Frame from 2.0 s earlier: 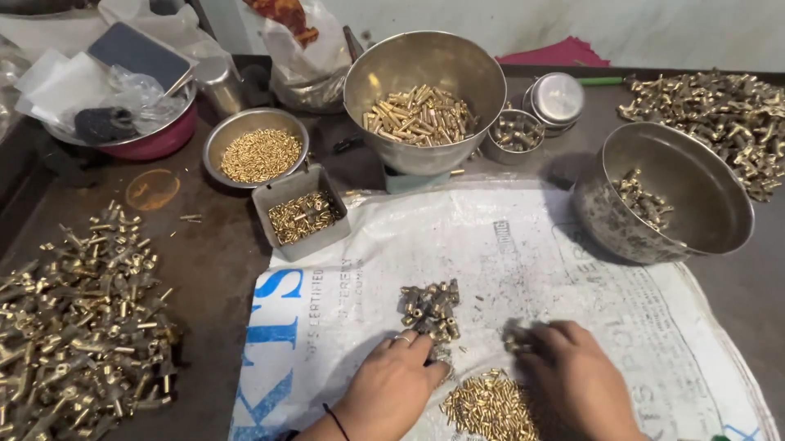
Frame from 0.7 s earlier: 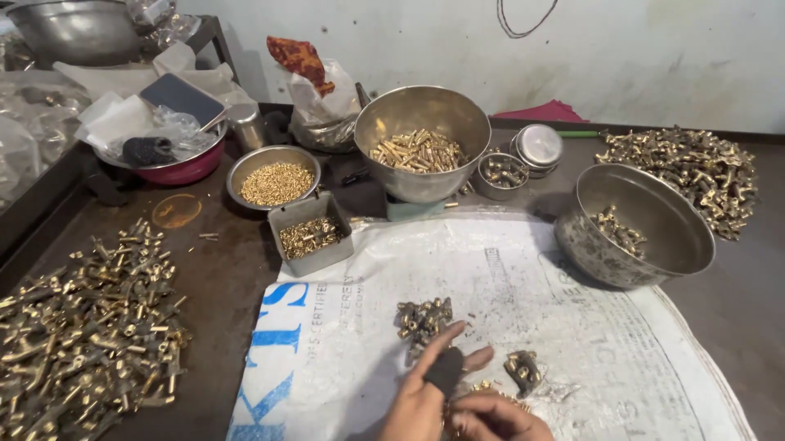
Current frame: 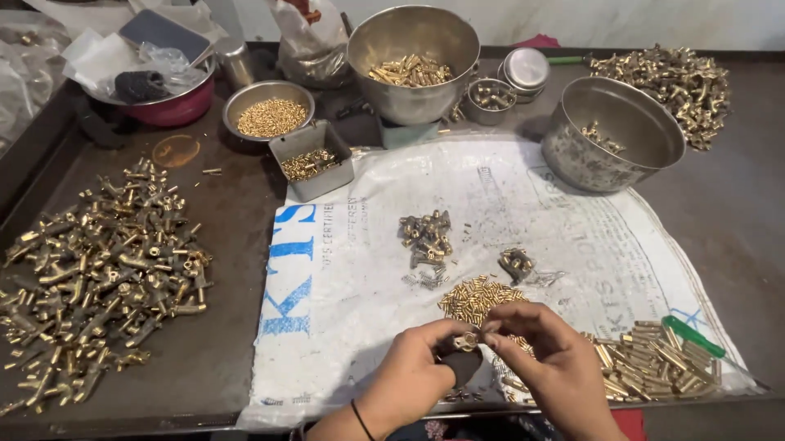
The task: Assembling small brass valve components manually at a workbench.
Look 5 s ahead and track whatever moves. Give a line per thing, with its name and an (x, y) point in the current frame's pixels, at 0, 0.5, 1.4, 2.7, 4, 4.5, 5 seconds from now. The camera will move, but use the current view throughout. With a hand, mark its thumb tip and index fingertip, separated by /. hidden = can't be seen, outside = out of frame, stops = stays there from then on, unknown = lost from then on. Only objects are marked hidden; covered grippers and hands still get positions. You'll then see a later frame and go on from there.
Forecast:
brass valve body: (466, 342) (442, 275) (458, 307) (456, 321) (419, 318) (427, 322) (427, 330)
left hand: (469, 360)/(479, 336) (439, 302)/(460, 274) (444, 333)/(463, 312) (453, 345)/(465, 339) (420, 274)/(424, 294) (430, 279)/(444, 307) (433, 289)/(436, 317)
right hand: (497, 340)/(495, 316) (627, 319)/(630, 311) (482, 315)/(477, 296) (479, 313)/(470, 302) (437, 304)/(436, 288) (449, 311)/(450, 298) (513, 265)/(519, 261)

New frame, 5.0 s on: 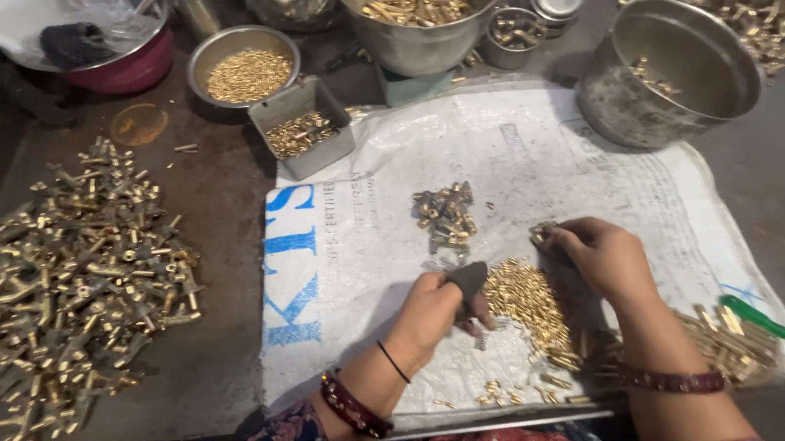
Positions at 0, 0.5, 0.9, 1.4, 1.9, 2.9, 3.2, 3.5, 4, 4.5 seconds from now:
brass valve body: (545, 235) (476, 251) (469, 245) (471, 256) (469, 279) (475, 290) (481, 295) (486, 294) (480, 289) (493, 299)
left hand: (474, 275)/(479, 305) (450, 273)/(468, 247) (447, 262)/(460, 242) (474, 289)/(467, 250) (478, 307)/(490, 269) (484, 304)/(478, 283) (481, 315)/(497, 293) (481, 316)/(489, 287) (487, 308)/(492, 287) (490, 319)/(496, 294)
right hand: (559, 235)/(564, 229) (520, 282)/(516, 265) (499, 297)/(496, 279) (492, 263)/(491, 251) (526, 273)/(518, 248) (661, 325)/(658, 300) (635, 281)/(641, 275) (652, 304)/(658, 288) (641, 300)/(653, 289) (554, 292)/(550, 277)

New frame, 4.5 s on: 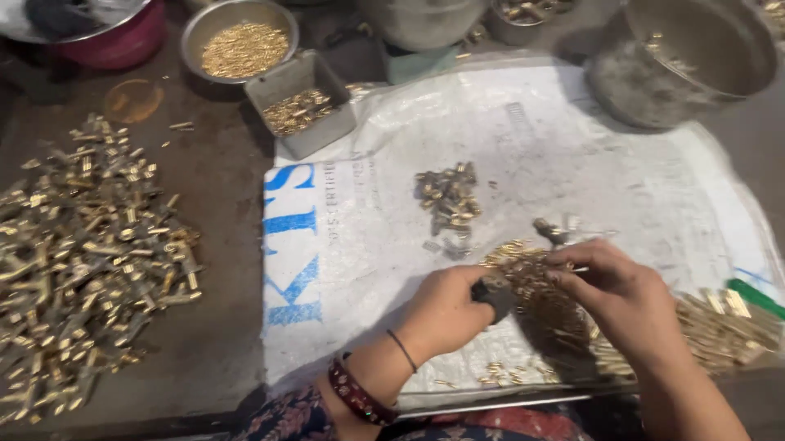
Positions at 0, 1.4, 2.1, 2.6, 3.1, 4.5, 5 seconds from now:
brass valve body: (494, 284) (490, 281) (478, 290) hidden hidden hidden hidden
brass valve body: (549, 230) (549, 230) (549, 230) (554, 226) (494, 254) (499, 276) (488, 248)
left hand: (491, 304)/(497, 278) (495, 251)/(507, 293) (482, 244)/(496, 268) (498, 253)/(506, 285) (495, 285)/(490, 230) (500, 301)/(491, 270) (503, 276)/(506, 252)
right hand: (558, 277)/(553, 261) (493, 252)/(477, 239) (501, 283)/(501, 266) (555, 241)/(554, 211) (520, 254)/(515, 237) (528, 288)/(516, 275) (541, 265)/(536, 250)

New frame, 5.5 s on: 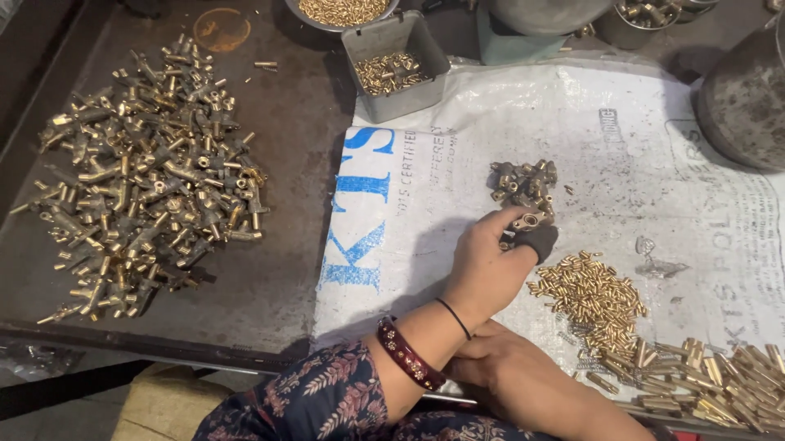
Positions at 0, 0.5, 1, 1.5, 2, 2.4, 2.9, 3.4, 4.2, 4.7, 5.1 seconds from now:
brass valve body: (527, 224) (535, 229) (536, 234) (551, 261) (561, 282) (562, 285) (565, 297) (558, 273) (555, 269) (569, 285) (566, 286)
left hand: (534, 240)/(537, 210) (545, 244)/(543, 223) (552, 249)/(550, 232) (570, 276)/(552, 270) (573, 305)/(555, 300) (574, 309)/(549, 299) (566, 323)/(566, 304) (568, 296)/(570, 276) (569, 278)/(572, 284) (574, 309)/(572, 283) (568, 305)/(574, 281)
right hand: (466, 395)/(434, 373) (592, 374)/(571, 340) (600, 338)/(603, 319) (610, 316)/(627, 301) (596, 308)/(590, 292) (599, 310)/(596, 290) (592, 303)/(593, 288) (686, 299)/(699, 283) (686, 338)/(692, 327) (694, 355)/(694, 335) (674, 368)/(678, 356)

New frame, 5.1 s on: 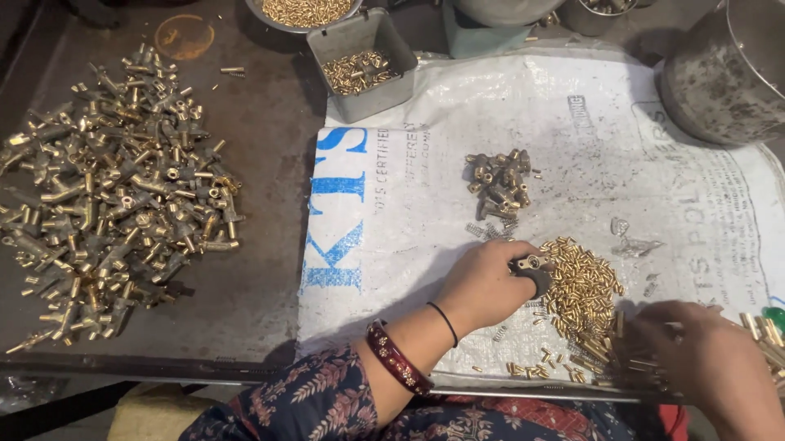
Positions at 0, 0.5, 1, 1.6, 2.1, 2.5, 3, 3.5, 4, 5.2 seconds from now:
brass valve body: (531, 262) (541, 279) (541, 302) (510, 272) (517, 281) (520, 281) (523, 284) (508, 263) hidden hidden
left hand: (536, 281)/(542, 258) (550, 302)/(547, 289) (551, 285)/(552, 296) (523, 231)/(531, 272) (535, 240)/(534, 275) (536, 238)/(540, 277) (535, 244)/(545, 272) (529, 231)/(527, 265) (138, 175)/(113, 149) (451, 208)/(464, 187)
right hand: (643, 333)/(646, 322) (597, 270)/(584, 254) (568, 297)/(562, 276) (530, 317)/(535, 300) (545, 282)/(554, 270) (548, 287)/(553, 270) (544, 288)/(552, 274) (555, 307)/(555, 286) (600, 330)/(608, 316) (581, 311)/(585, 294)

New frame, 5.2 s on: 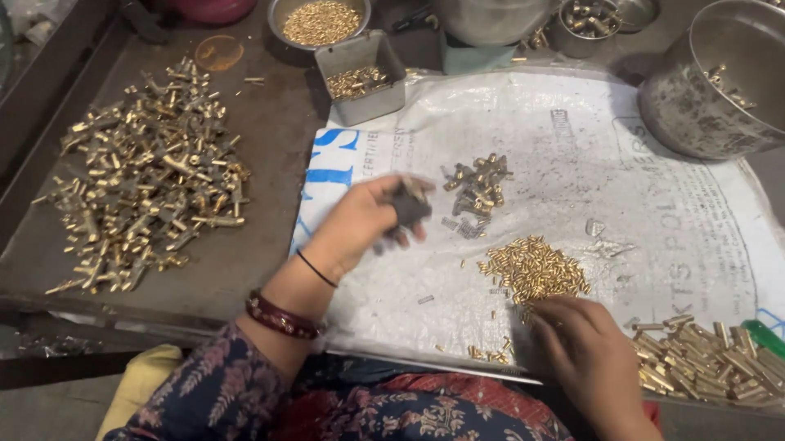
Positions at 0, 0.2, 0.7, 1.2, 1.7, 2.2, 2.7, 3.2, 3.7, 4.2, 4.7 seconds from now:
brass valve body: (412, 191) (393, 252) (494, 288) (482, 294) (459, 241) (462, 248) (465, 246) stops
left hand: (417, 207)/(433, 191) (387, 274)/(407, 261) (494, 313)/(499, 288) (481, 315)/(493, 311) (468, 259)/(477, 249) (464, 265)/(476, 251) (466, 269)/(475, 245) (468, 270)/(479, 249) (466, 268)/(480, 243) (468, 271)/(479, 248) (475, 267)/(482, 242)
right hand: (547, 321)/(551, 303) (491, 302)/(490, 289) (539, 281)/(537, 263) (504, 299)/(506, 287) (649, 305)/(669, 287) (692, 347)/(704, 344) (518, 288)/(525, 258) (724, 229)/(706, 215) (527, 266)/(533, 239) (541, 260)/(543, 242) (548, 259)/(548, 244)

